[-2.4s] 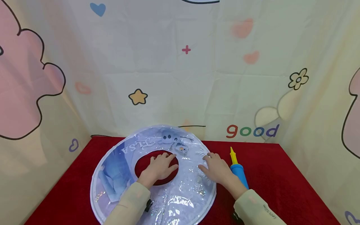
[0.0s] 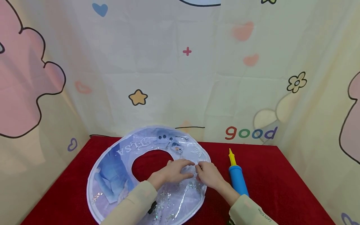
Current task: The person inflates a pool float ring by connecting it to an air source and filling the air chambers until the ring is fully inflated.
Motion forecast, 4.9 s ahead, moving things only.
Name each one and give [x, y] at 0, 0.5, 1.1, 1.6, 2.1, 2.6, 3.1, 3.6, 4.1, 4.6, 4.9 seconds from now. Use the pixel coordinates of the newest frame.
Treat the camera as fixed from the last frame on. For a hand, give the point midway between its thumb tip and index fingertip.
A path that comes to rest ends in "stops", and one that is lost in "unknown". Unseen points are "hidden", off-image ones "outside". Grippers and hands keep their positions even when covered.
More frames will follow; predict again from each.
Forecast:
lavender inflatable pool ring: [128, 176] [128, 176] [129, 175] [129, 175] [129, 175] [129, 175] [128, 175] [121, 175] [116, 174] stops
blue and yellow hand pump: [236, 174] [236, 174] [236, 174] [236, 174] [236, 174] [236, 174] [236, 174] [238, 176] [233, 167] [230, 165] [227, 167]
left hand: [195, 166] [194, 164] [193, 163] [194, 162] [194, 163] [194, 164] [192, 164] [185, 162] [179, 158] stops
right hand: [196, 166] [197, 166] [198, 162] [199, 165] [198, 168] [200, 168] [225, 164] [234, 173] [230, 161] [227, 162] [224, 163]

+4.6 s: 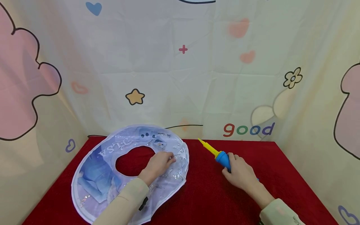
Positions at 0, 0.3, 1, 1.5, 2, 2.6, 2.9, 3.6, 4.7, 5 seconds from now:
lavender inflatable pool ring: [114, 174] [114, 174] [114, 174] [114, 174] [114, 174] [115, 175] [114, 175] [114, 175] [108, 175] [104, 175]
blue and yellow hand pump: [227, 162] [225, 164] [218, 166] [216, 166] [217, 165] [217, 165] [216, 165] [215, 166] [207, 162] [203, 160]
left hand: [177, 157] [177, 157] [178, 157] [178, 157] [179, 158] [179, 157] [180, 157] [179, 159] [194, 157] [192, 156]
right hand: [225, 159] [222, 160] [214, 163] [214, 163] [214, 162] [213, 162] [214, 162] [211, 163] [205, 159] [201, 158]

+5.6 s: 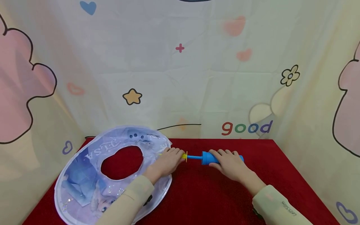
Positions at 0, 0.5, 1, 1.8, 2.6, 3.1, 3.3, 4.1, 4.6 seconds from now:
blue and yellow hand pump: [210, 158] [224, 155] [209, 156] [209, 157] [215, 155] [196, 156] [200, 158] [220, 157] [195, 157]
right hand: [210, 155] [226, 151] [211, 152] [211, 153] [217, 151] [198, 152] [203, 154] [223, 153] [199, 153]

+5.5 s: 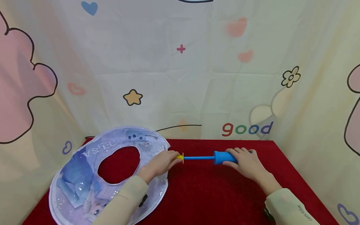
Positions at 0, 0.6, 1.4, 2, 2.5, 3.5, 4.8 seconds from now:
blue and yellow hand pump: [219, 157] [204, 158] [207, 159] [222, 159] [200, 158] [218, 158] [202, 159]
right hand: [223, 154] [207, 154] [212, 156] [225, 154] [205, 154] [223, 154] [207, 154]

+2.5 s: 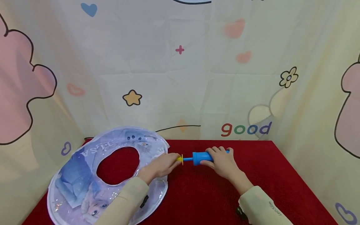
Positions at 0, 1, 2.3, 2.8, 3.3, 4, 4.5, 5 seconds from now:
blue and yellow hand pump: [199, 158] [217, 158] [200, 159] [220, 157] [204, 157] [197, 158] [215, 157] [197, 159]
right hand: [203, 154] [222, 154] [205, 154] [224, 153] [208, 153] [202, 154] [221, 153] [202, 154]

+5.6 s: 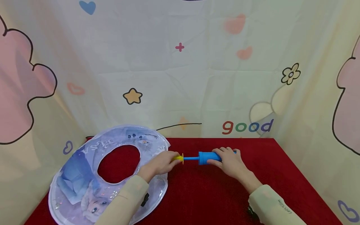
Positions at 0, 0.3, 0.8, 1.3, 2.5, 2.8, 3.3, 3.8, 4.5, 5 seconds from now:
blue and yellow hand pump: [205, 158] [214, 157] [196, 159] [199, 158] [190, 159] [197, 158] [219, 159] [205, 158] [201, 160] [221, 159]
right hand: [210, 153] [219, 153] [201, 154] [204, 153] [196, 154] [202, 154] [223, 155] [209, 154] [205, 155] [225, 155]

